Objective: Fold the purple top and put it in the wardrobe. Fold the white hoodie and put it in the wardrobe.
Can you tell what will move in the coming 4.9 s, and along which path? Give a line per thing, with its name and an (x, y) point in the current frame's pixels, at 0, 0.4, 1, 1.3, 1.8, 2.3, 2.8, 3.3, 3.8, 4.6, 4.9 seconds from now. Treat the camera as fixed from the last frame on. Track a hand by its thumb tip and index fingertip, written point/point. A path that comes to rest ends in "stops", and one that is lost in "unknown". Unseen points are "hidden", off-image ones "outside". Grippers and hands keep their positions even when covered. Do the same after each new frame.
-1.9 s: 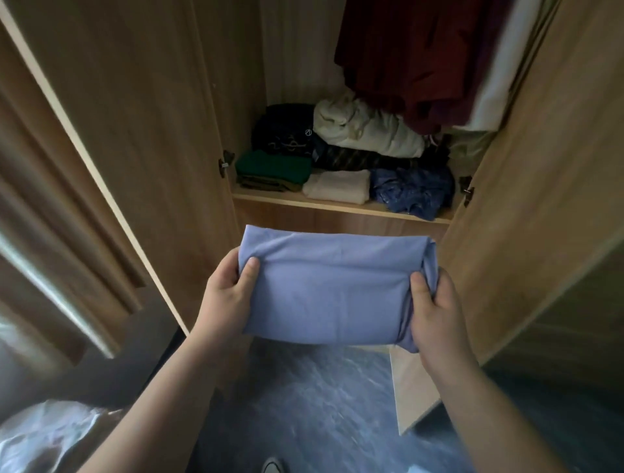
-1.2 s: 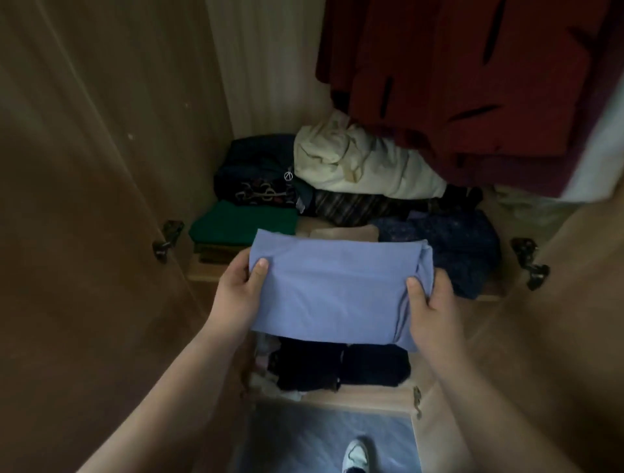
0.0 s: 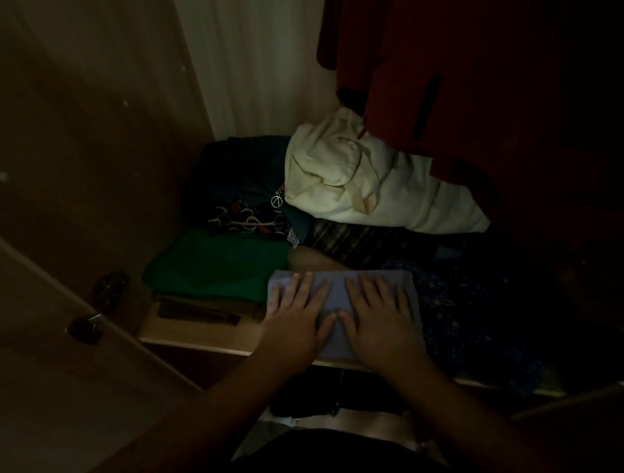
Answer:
left hand: (333, 314)/(326, 279) (332, 308)/(328, 278) (318, 349)/(313, 315) outside unknown
right hand: (341, 309)/(350, 278) (348, 308)/(354, 291) (393, 368)/(403, 334) outside unknown

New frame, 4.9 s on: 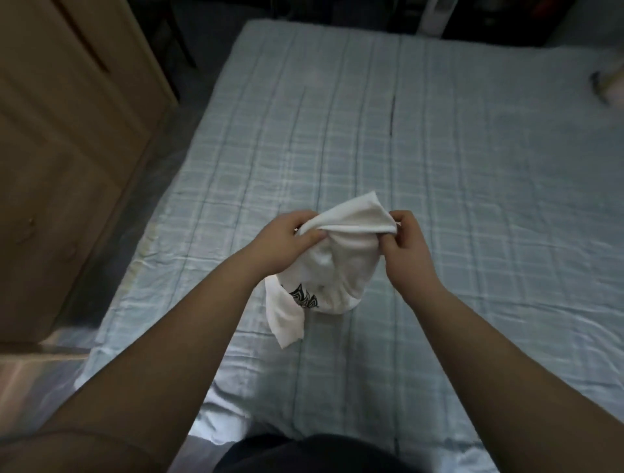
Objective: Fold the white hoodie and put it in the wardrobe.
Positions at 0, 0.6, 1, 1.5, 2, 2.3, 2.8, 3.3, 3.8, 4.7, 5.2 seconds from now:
white sweatshirt with mandala print: (330, 263) (486, 318) (551, 324) (520, 292) (432, 291) (408, 305) (421, 345) (368, 350) (391, 328) outside outside
left hand: (324, 230)/(327, 228) (596, 179)/(613, 188) outside outside (505, 148)/(503, 114) (347, 256)/(360, 234) (452, 220)/(452, 246) (450, 198)/(474, 220) (440, 152)/(480, 114) (577, 204)/(586, 180) outside
right hand: (381, 230)/(380, 223) outside outside (561, 272)/(556, 236) (549, 230)/(523, 205) (553, 270)/(512, 234) (498, 303)/(479, 281) (418, 335)/(417, 325) (492, 311)/(485, 311) outside outside

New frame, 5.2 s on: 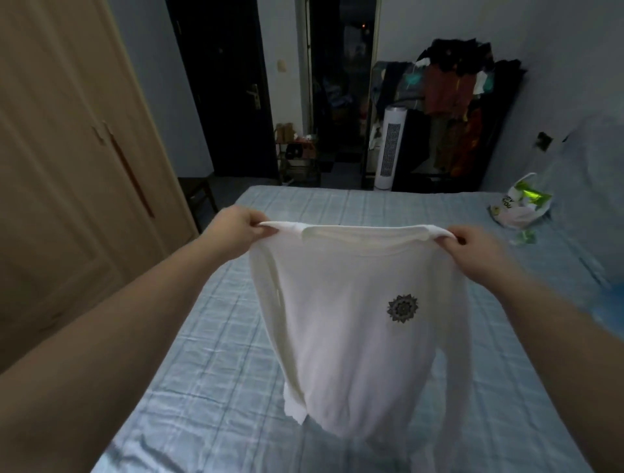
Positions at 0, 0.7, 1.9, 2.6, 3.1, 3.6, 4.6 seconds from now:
white sweatshirt with mandala print: (356, 327) (332, 394) (370, 384) (373, 391) (372, 401) (372, 401) (373, 384)
left hand: (275, 229)/(273, 236) (193, 257)/(204, 254) (334, 286)/(328, 289) (347, 303)/(347, 294) (358, 313)/(354, 301) (345, 389)/(343, 373) (296, 451)/(293, 448)
right hand: (439, 236)/(443, 252) (541, 270)/(545, 285) (417, 299)/(419, 300) (409, 311)/(410, 305) (400, 322)/(405, 311) (388, 407)/(392, 388) outside

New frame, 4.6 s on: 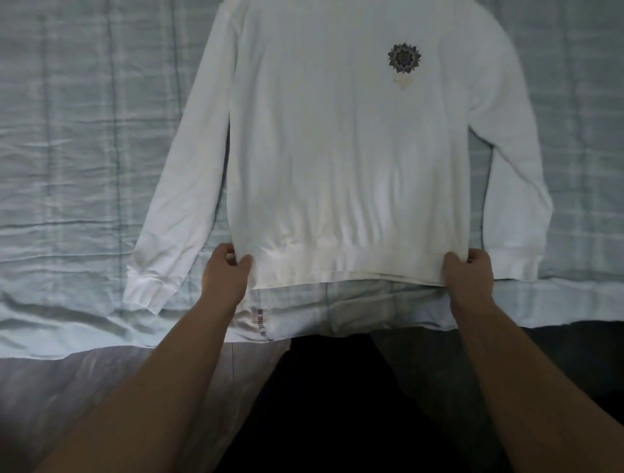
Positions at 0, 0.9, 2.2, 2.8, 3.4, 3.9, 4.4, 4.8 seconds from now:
white sweatshirt with mandala print: (346, 137) (343, 138) (371, 127) (383, 122) (381, 115) (447, 97) (374, 127) (363, 137)
left hand: (248, 256)/(242, 252) (245, 266)/(229, 233) outside outside (618, 157)/(614, 127) outside (584, 110)/(587, 105) (415, 37)/(416, 36)
right hand: (450, 253)/(456, 252) (464, 262)/(476, 249) outside outside outside outside (615, 131)/outside (464, 84)/(477, 55)

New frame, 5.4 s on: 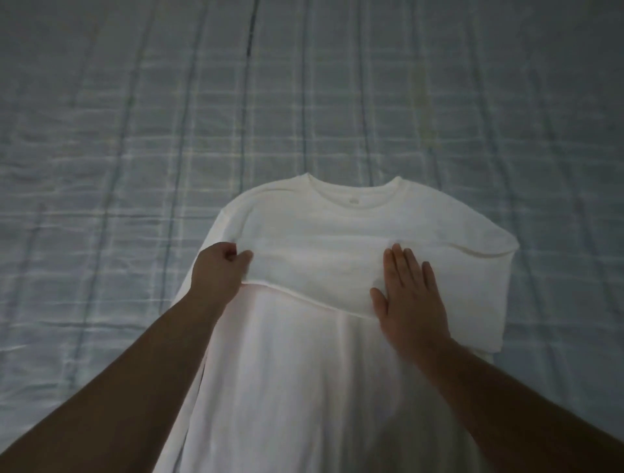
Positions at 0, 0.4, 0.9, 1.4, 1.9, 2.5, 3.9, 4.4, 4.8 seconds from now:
white sweatshirt with mandala print: (341, 336) (352, 331) (352, 331) (352, 331) (287, 367) (226, 364) (324, 344) (351, 331) (348, 332)
left hand: (249, 253)/(240, 268) (244, 267)/(230, 247) (181, 362)/(167, 324) outside outside outside (257, 310)/(250, 250) (367, 302)/(369, 252) (383, 304)/(376, 263)
right hand: (378, 289)/(393, 255) (365, 283)/(382, 250) (265, 345)/(266, 301) (125, 461)/(121, 414) (40, 464)/(49, 411) (20, 419)/(26, 374) (347, 239)/(340, 246) (487, 259)/(484, 278) (476, 278)/(497, 249)

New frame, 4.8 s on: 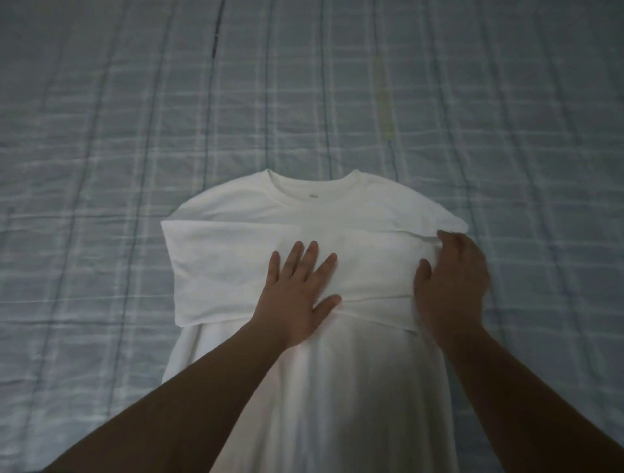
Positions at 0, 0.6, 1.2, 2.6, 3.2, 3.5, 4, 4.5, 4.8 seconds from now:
white sweatshirt with mandala print: (312, 327) (312, 327) (312, 327) outside outside (298, 456) (298, 371) (307, 324) (311, 325)
left hand: (335, 293)/(331, 253) (254, 271)/(249, 240) (241, 294)/(242, 260) outside outside outside (130, 321)/(132, 320) (186, 240)/(189, 241) (208, 255)/(196, 234)
right hand: (425, 265)/(445, 236) (323, 273)/(328, 239) (358, 302)/(364, 266) outside outside outside (459, 306)/(456, 300) (422, 239)/(421, 234) (417, 252)/(419, 235)

